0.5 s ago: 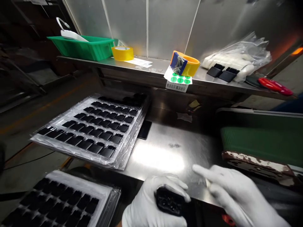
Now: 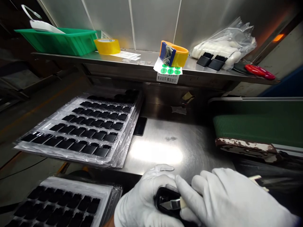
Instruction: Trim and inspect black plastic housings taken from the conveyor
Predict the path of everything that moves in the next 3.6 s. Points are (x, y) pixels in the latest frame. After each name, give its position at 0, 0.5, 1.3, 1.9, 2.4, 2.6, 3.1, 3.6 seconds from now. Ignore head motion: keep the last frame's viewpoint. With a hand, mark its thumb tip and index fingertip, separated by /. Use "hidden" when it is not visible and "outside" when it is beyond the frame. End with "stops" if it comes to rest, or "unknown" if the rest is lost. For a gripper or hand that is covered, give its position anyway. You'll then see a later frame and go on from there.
black plastic housing: (168, 201) (164, 186) (164, 200) (164, 197) (161, 192) (163, 200) (169, 216) (166, 204)
slim metal trimming knife: (182, 202) (177, 187) (175, 187) (174, 180) (173, 184) (174, 184) (177, 192) hidden
left hand: outside/(185, 216) (190, 214)/(182, 197) outside/(169, 216) outside/(165, 218) (169, 217)/(162, 216) outside/(161, 222) (180, 223)/outside (174, 226)/(170, 221)
right hand: (177, 198)/(183, 189) (179, 185)/(175, 175) (177, 182)/(180, 186) (189, 176)/(184, 184) (192, 184)/(179, 182) (196, 181)/(181, 182) (205, 188)/(189, 191) unknown

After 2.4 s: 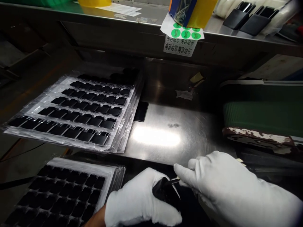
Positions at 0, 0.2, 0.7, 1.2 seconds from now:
black plastic housing: (167, 192) (167, 195) (171, 206) (171, 200)
slim metal trimming knife: (179, 180) (181, 181) (186, 190) hidden
left hand: (178, 225)/(168, 220) (178, 226)/(165, 218) (183, 213)/(167, 218) (180, 226)/(175, 217)
right hand: (203, 182)/(186, 178) (209, 181)/(189, 179) (220, 190)/(198, 189) unknown

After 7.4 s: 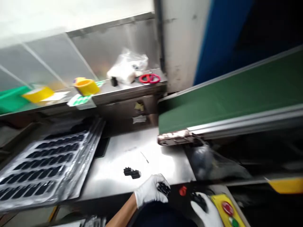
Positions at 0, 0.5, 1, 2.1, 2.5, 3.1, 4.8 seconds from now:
black plastic housing: (163, 189) (125, 159) (125, 159) hidden hidden hidden (115, 163)
black plastic housing: (127, 171) (127, 171) hidden outside hidden hidden hidden
black plastic housing: (135, 174) (135, 174) (144, 178) outside hidden hidden hidden
left hand: (167, 199)/(166, 190) (121, 158)/(122, 154) unknown

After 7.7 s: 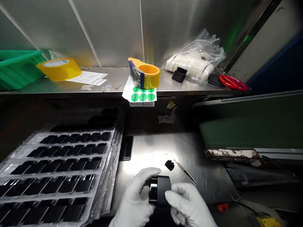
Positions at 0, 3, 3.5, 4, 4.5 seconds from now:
black plastic housing: (160, 190) outside outside outside outside
red air blow gun: (223, 207) outside outside outside outside
left hand: (163, 199)/(160, 173) outside outside outside outside
right hand: (165, 189)/(174, 207) outside unknown

